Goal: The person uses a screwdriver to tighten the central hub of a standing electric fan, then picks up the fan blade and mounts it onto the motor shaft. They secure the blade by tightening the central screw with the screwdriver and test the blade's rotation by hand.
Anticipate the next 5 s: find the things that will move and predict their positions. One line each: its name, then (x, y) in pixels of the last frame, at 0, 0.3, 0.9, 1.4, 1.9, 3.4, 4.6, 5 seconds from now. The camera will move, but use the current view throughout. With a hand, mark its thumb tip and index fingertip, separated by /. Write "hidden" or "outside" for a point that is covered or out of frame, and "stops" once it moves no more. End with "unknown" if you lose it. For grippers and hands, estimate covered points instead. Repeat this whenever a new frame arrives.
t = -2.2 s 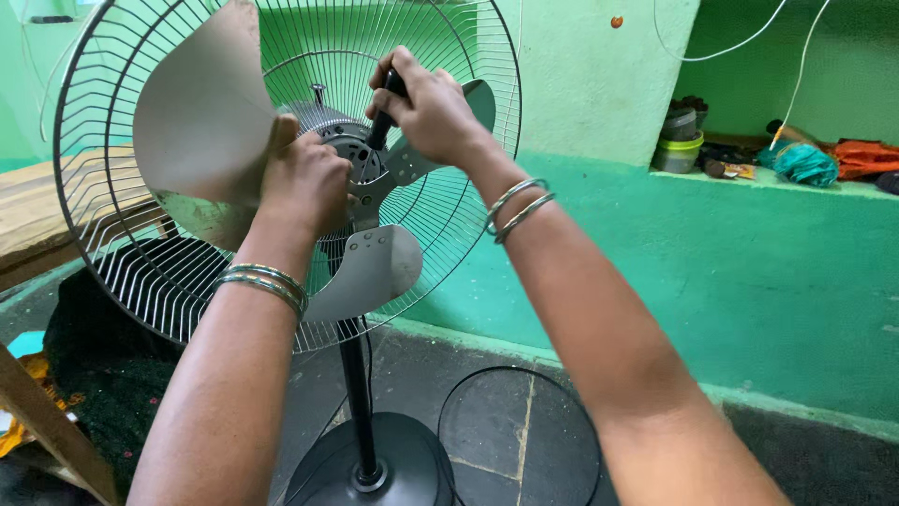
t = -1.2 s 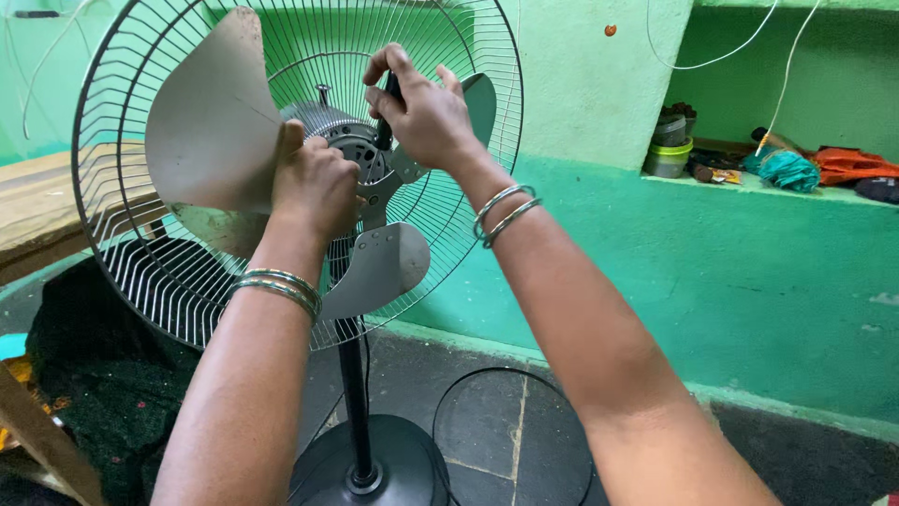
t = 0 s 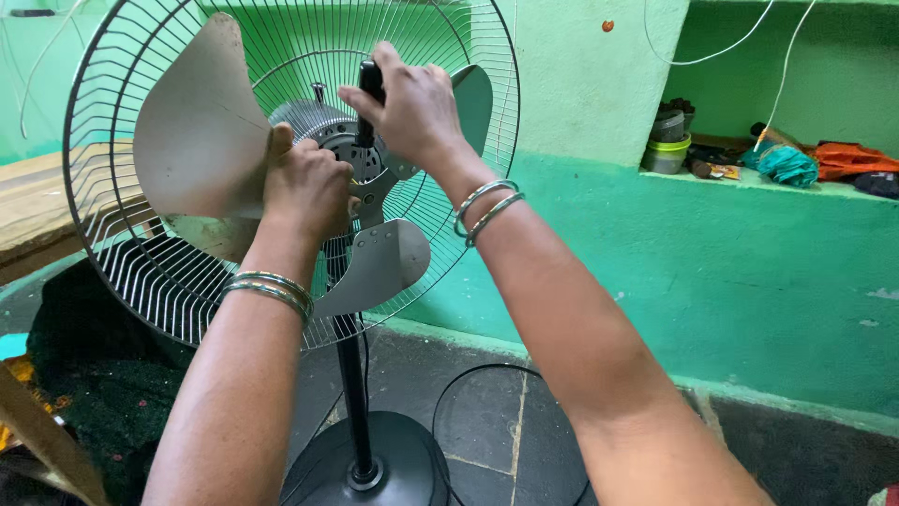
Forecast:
black-handled screwdriver: (368, 107) (371, 112) (386, 112) (384, 110) (373, 116) (351, 114) (292, 103) (317, 124)
left hand: (347, 207)/(330, 201) (350, 207)/(332, 198) (349, 209)/(332, 197) (353, 207)/(335, 194) (353, 206)/(334, 197) (353, 203)/(334, 198) (353, 171)/(340, 129) (353, 203)/(333, 194)
right hand: (345, 94)/(378, 71) (356, 93)/(363, 74) (368, 76)/(404, 75) (362, 75)/(401, 74) (358, 89)/(362, 81) (331, 83)/(329, 59) (274, 87)/(287, 78) (288, 61)/(275, 80)

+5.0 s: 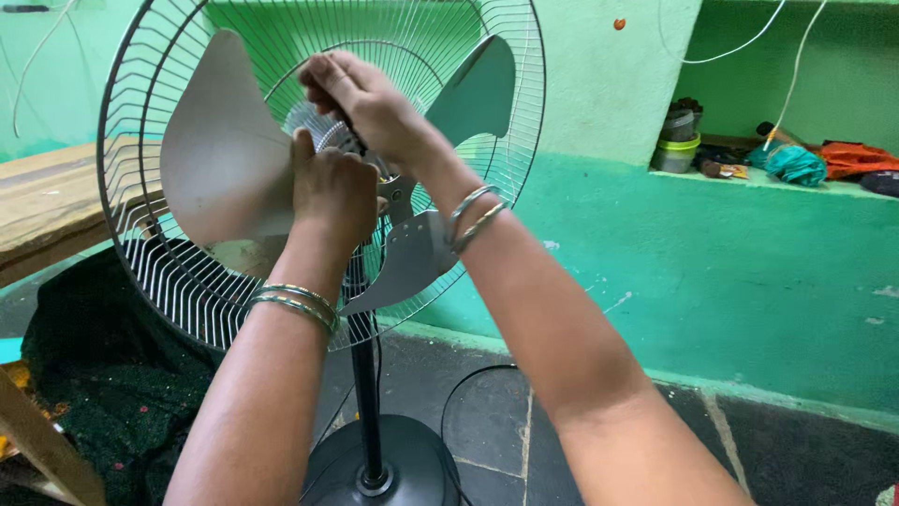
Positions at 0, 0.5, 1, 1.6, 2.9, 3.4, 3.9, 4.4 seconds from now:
black-handled screwdriver: (346, 124) (377, 90) (351, 88) (420, 179) (466, 263) (456, 150) (432, 315) (477, 184)
three-wing metal fan blade: (393, 194) (394, 195) (391, 195) (395, 196) (406, 199) (399, 198) (392, 196) (419, 197)
left hand: (377, 205)/(357, 196) (376, 205)/(358, 201) (375, 192)/(371, 169) (377, 208)/(373, 181) (387, 233)/(396, 180) (358, 193)/(335, 120) (363, 225)/(349, 148) (372, 217)/(346, 144)
right hand: (320, 58)/(303, 78) (334, 56)/(366, 61) (325, 75)/(350, 71) (430, 191)/(431, 168) (460, 258)/(454, 262) (470, 167)/(465, 130) (437, 318)/(433, 312) (480, 184)/(477, 138)

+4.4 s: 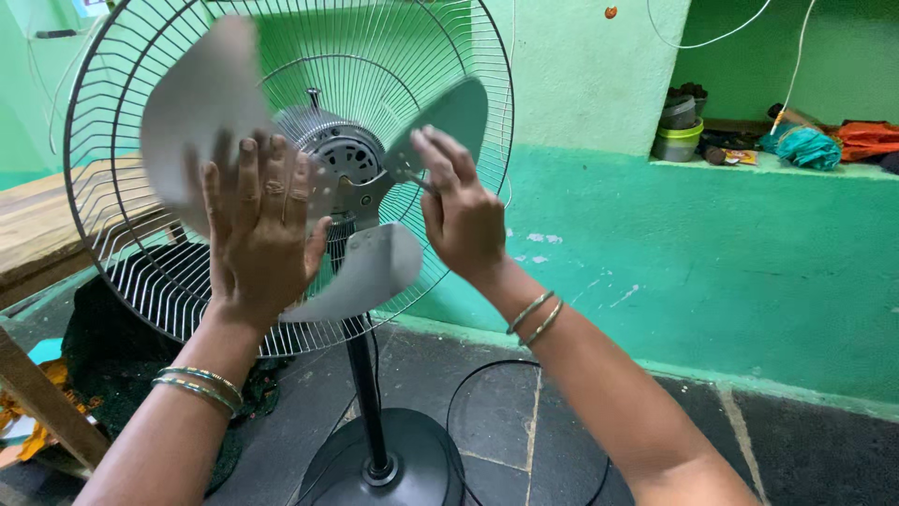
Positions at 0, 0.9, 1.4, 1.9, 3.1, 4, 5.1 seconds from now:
black-handled screwdriver: (424, 184) (394, 265) (424, 233) (410, 211) (400, 205) (326, 300) (390, 208)
left hand: (331, 220)/(297, 150) (335, 227)/(319, 155) (306, 252)/(256, 190) (283, 267)/(200, 218) (276, 301)/(189, 251) (274, 311)/(194, 251) (304, 299)/(238, 235)
right hand: (430, 184)/(418, 138) (401, 271)/(388, 256) (433, 236)/(416, 200) (428, 212)/(415, 151) (422, 204)/(401, 141) (349, 315)/(324, 290) (415, 208)/(387, 149)

